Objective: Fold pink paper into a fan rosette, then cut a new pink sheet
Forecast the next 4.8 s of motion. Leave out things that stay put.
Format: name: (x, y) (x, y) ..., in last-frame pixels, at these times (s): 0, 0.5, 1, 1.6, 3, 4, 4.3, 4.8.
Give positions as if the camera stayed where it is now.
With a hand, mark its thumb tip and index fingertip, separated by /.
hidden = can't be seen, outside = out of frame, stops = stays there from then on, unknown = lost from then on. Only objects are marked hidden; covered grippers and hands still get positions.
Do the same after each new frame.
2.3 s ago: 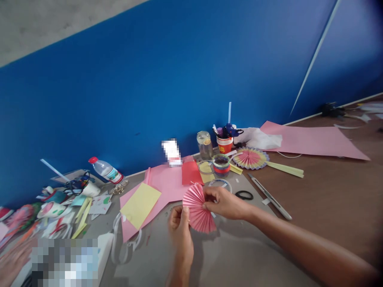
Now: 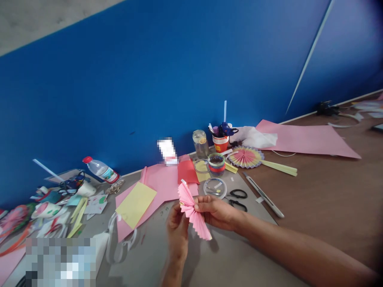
pink, red and yellow pleated paper fan: (193, 211) (200, 212) (191, 204) (197, 204) (188, 198) (189, 198) (186, 196) (188, 198)
left hand: (189, 211)/(186, 204) (186, 209)/(174, 197) (184, 204)/(167, 195) (193, 204)/(187, 196) (190, 207)/(190, 206) (192, 206)/(194, 208) (187, 204)/(192, 207) (190, 205)/(191, 202)
right hand: (194, 209)/(194, 210) (198, 213)/(193, 216) (201, 190)/(194, 202) (196, 199)/(199, 199) (190, 209)/(195, 208) (193, 209)/(194, 205) (193, 210)/(192, 206) (192, 202)/(195, 207)

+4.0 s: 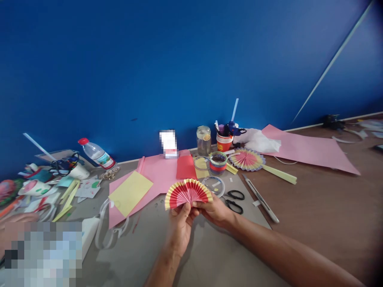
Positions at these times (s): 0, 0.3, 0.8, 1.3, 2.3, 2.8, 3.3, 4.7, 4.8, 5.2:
pink, red and yellow pleated paper fan: (189, 193) (185, 191) (187, 193) (187, 194) (191, 195) (193, 197) (194, 196) (191, 201) stops
right hand: (191, 204)/(193, 200) (192, 206)/(190, 202) (191, 198)/(193, 203) (191, 199)/(195, 206) (201, 184)/(196, 177) (200, 186)/(196, 182) (199, 184)/(200, 185) (195, 197)/(197, 185) (195, 198)/(197, 186) (195, 198)/(198, 188)

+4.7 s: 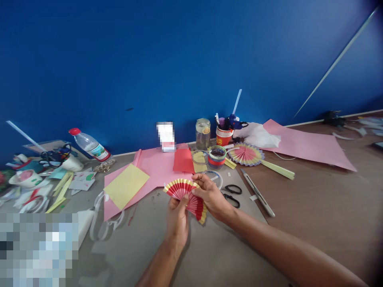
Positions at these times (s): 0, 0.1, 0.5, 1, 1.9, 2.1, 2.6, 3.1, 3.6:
pink, red and yellow pleated paper fan: (188, 195) (188, 195) (188, 196) (182, 193) (191, 183) (192, 183) (193, 184) (185, 184) (183, 182)
left hand: (191, 193)/(189, 192) (191, 193)/(190, 191) (191, 194)/(191, 191) (189, 193)/(189, 192) (180, 191)/(176, 193) (183, 192)/(178, 195) (190, 198)/(187, 193) (179, 191)/(179, 189) (175, 189)/(174, 187)
right hand: (192, 191)/(194, 179) (192, 192)/(195, 180) (192, 192)/(196, 182) (190, 189)/(191, 187) (201, 176)/(203, 177) (201, 176)/(204, 177) (201, 174)/(201, 173) (195, 190)/(195, 186) (194, 184)/(197, 185)

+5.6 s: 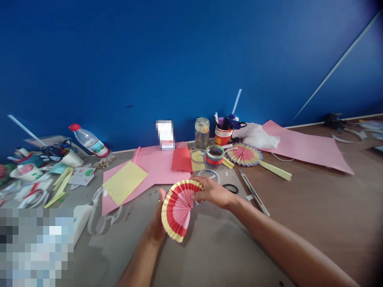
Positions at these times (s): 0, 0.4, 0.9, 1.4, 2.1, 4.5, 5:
pink, red and yellow pleated paper fan: (179, 207) (183, 203) (180, 191) (181, 191) (182, 192) (184, 211) (183, 199)
left hand: (166, 187)/(186, 190) (176, 194)/(178, 191) (173, 192)/(173, 186) (181, 195)/(182, 189) (177, 194)/(180, 186) unknown
right hand: (192, 198)/(189, 190) (194, 184)/(189, 171) (187, 188)/(190, 192) (186, 192)/(188, 192) (187, 186)/(189, 185) (190, 200)/(188, 200) (191, 193)/(190, 191)

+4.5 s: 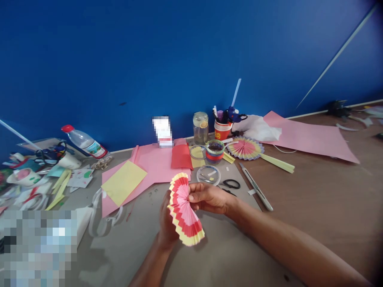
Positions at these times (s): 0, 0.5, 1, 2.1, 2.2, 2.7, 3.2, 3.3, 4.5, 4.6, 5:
pink, red and yellow pleated paper fan: (184, 210) (182, 198) (185, 175) (182, 189) (182, 190) (183, 195) (180, 185) stops
right hand: (190, 200)/(188, 199) (191, 192)/(190, 189) (191, 180)/(194, 182) (191, 202)/(194, 198) (192, 203)/(193, 199) (197, 201)/(194, 203) (186, 196)/(189, 194) (186, 195)/(189, 193) (185, 189)/(189, 194) (185, 188)/(188, 195) (188, 185)/(191, 190)

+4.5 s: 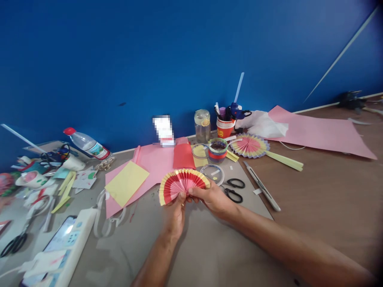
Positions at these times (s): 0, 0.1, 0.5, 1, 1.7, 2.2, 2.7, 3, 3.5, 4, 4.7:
pink, red and yellow pleated paper fan: (184, 183) (183, 184) (182, 183) (183, 175) (182, 175) (194, 187) (196, 171) (190, 176) (194, 177) (194, 176) (184, 174)
left hand: (186, 190)/(188, 192) (186, 190)/(187, 193) (185, 189)/(187, 195) (172, 187)/(172, 187) (177, 189)/(175, 190) (188, 196)/(186, 191) (189, 194)/(187, 194) (200, 197)/(200, 189) (201, 196)/(199, 198) (193, 198)/(182, 179) (170, 185)/(168, 181)
right hand: (188, 190)/(191, 196) (188, 189)/(191, 196) (190, 186)/(193, 191) (196, 178)/(198, 180) (199, 175)/(199, 175) (197, 184)/(196, 180) (200, 166)/(204, 165) (195, 173)/(198, 170) (199, 170)/(200, 168) (199, 172)/(199, 169) (199, 171)/(195, 163)

